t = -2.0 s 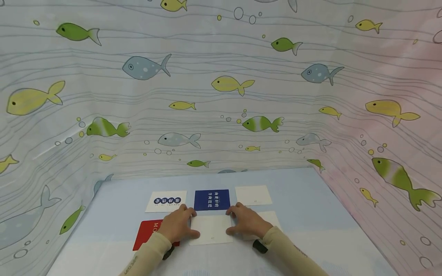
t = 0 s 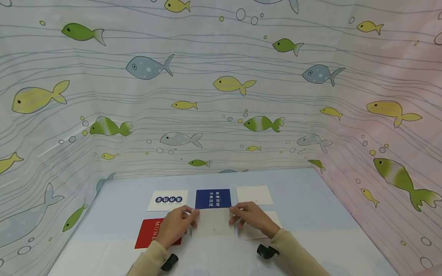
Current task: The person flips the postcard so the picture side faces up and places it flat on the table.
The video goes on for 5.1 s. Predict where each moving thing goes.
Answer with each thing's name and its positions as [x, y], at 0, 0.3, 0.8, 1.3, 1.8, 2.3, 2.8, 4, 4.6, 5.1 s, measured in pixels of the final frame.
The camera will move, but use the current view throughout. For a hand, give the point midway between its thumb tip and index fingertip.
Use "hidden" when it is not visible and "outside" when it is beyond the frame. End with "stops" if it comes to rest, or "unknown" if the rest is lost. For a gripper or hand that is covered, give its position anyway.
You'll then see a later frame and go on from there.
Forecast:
left hand: [193, 215] [194, 214] [195, 224] [196, 243] [196, 244] [196, 240] [199, 236] [237, 194] stops
right hand: [226, 214] [226, 213] [227, 221] [228, 240] [227, 241] [227, 237] [227, 235] [263, 195] stops

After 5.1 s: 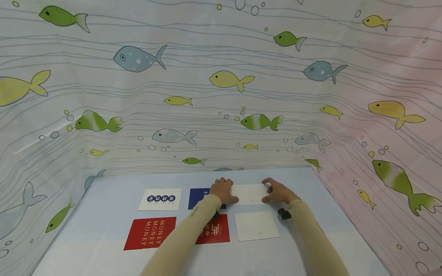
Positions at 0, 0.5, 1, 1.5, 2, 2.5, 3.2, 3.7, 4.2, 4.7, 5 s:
right hand: [259, 193] [260, 192] [262, 189] [263, 187] [261, 185] [261, 196] [260, 206] [260, 203] stops

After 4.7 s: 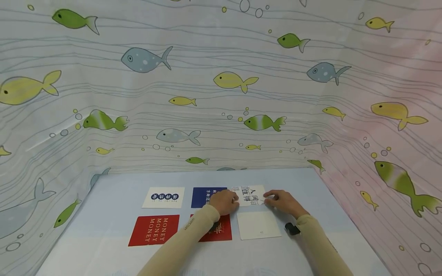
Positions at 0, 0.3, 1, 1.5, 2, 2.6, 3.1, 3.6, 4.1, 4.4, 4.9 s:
peach postcard with red characters: [259, 225] [259, 225] [259, 225] [259, 225] [259, 225] [259, 224] [260, 224] [260, 224] [258, 219] stops
left hand: [234, 203] [236, 204] [239, 223] [239, 223] [238, 220] [237, 216] [238, 216] [239, 215] [241, 211] [241, 210] [242, 222]
right hand: [261, 200] [263, 200] [268, 211] [268, 220] [269, 219] [270, 219] [271, 216] [272, 216] [271, 212] [272, 210] [272, 215]

